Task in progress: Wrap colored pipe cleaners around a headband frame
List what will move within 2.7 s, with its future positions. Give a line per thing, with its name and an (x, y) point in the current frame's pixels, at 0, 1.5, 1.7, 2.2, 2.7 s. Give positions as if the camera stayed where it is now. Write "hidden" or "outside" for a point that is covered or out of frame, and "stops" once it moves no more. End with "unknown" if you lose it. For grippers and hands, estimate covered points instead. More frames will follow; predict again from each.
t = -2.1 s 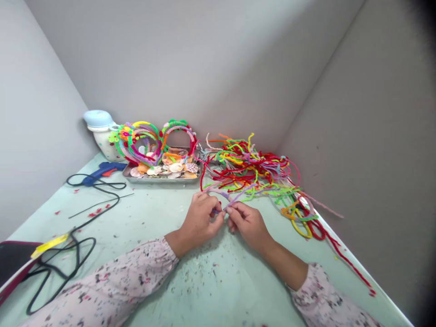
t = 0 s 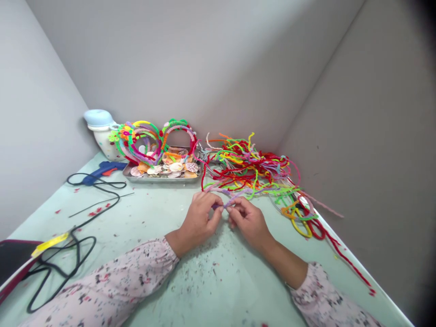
purple pipe cleaner: (230, 201) (230, 201) (230, 190) (230, 189) (231, 187)

